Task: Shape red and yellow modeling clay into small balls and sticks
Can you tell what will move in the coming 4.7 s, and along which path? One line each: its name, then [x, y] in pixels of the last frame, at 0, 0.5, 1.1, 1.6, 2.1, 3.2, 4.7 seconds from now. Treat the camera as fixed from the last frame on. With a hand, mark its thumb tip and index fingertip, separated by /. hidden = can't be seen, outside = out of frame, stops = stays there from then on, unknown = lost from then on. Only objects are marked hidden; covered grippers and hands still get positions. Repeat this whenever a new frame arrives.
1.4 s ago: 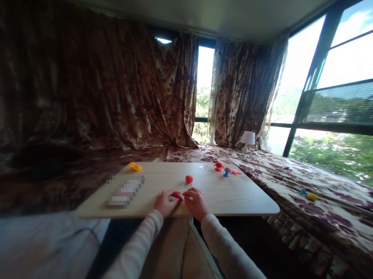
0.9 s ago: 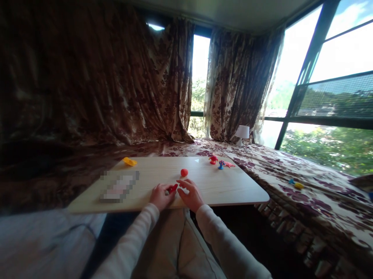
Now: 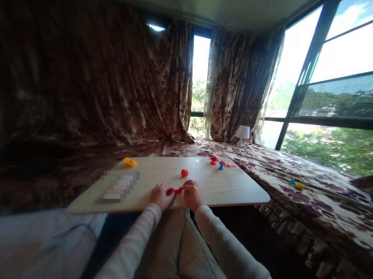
right hand: [187, 191]/[177, 190] [185, 193]/[173, 189] [184, 194]/[171, 191] [185, 195]/[170, 192] [187, 194]/[173, 191] [179, 188]/[177, 187] [180, 189]/[176, 189]

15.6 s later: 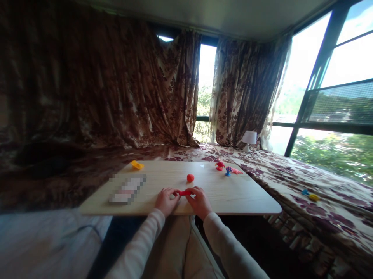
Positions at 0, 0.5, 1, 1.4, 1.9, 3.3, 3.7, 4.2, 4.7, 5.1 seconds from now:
right hand: [187, 194]/[184, 193] [186, 196]/[183, 194] [187, 196]/[183, 192] [187, 195]/[184, 190] [190, 193]/[183, 193] [192, 200]/[179, 189] [192, 200]/[179, 189] [193, 196]/[184, 185] [186, 195]/[182, 195] [189, 195]/[183, 195]

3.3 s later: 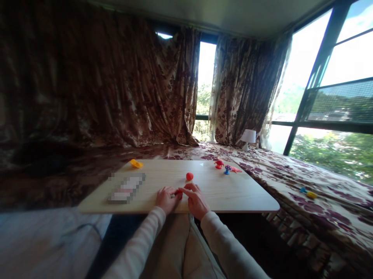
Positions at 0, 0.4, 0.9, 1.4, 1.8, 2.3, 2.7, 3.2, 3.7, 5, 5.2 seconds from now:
left hand: [181, 192]/[180, 195] [181, 193]/[181, 195] [179, 192]/[180, 191] [179, 190]/[181, 191] [179, 194]/[180, 191] [181, 195]/[180, 195] [180, 195]/[180, 195] [180, 196]/[179, 197] [181, 196]/[179, 197] [176, 190]/[177, 190] [177, 193]/[178, 185]
right hand: [191, 198]/[178, 187] [191, 199]/[177, 188] [192, 194]/[183, 183] [185, 194]/[181, 193] [188, 193]/[182, 193] [193, 195]/[183, 193] [193, 194]/[183, 192] [191, 197]/[178, 194] [190, 195]/[181, 190] [187, 191]/[183, 188] [186, 191]/[183, 190]

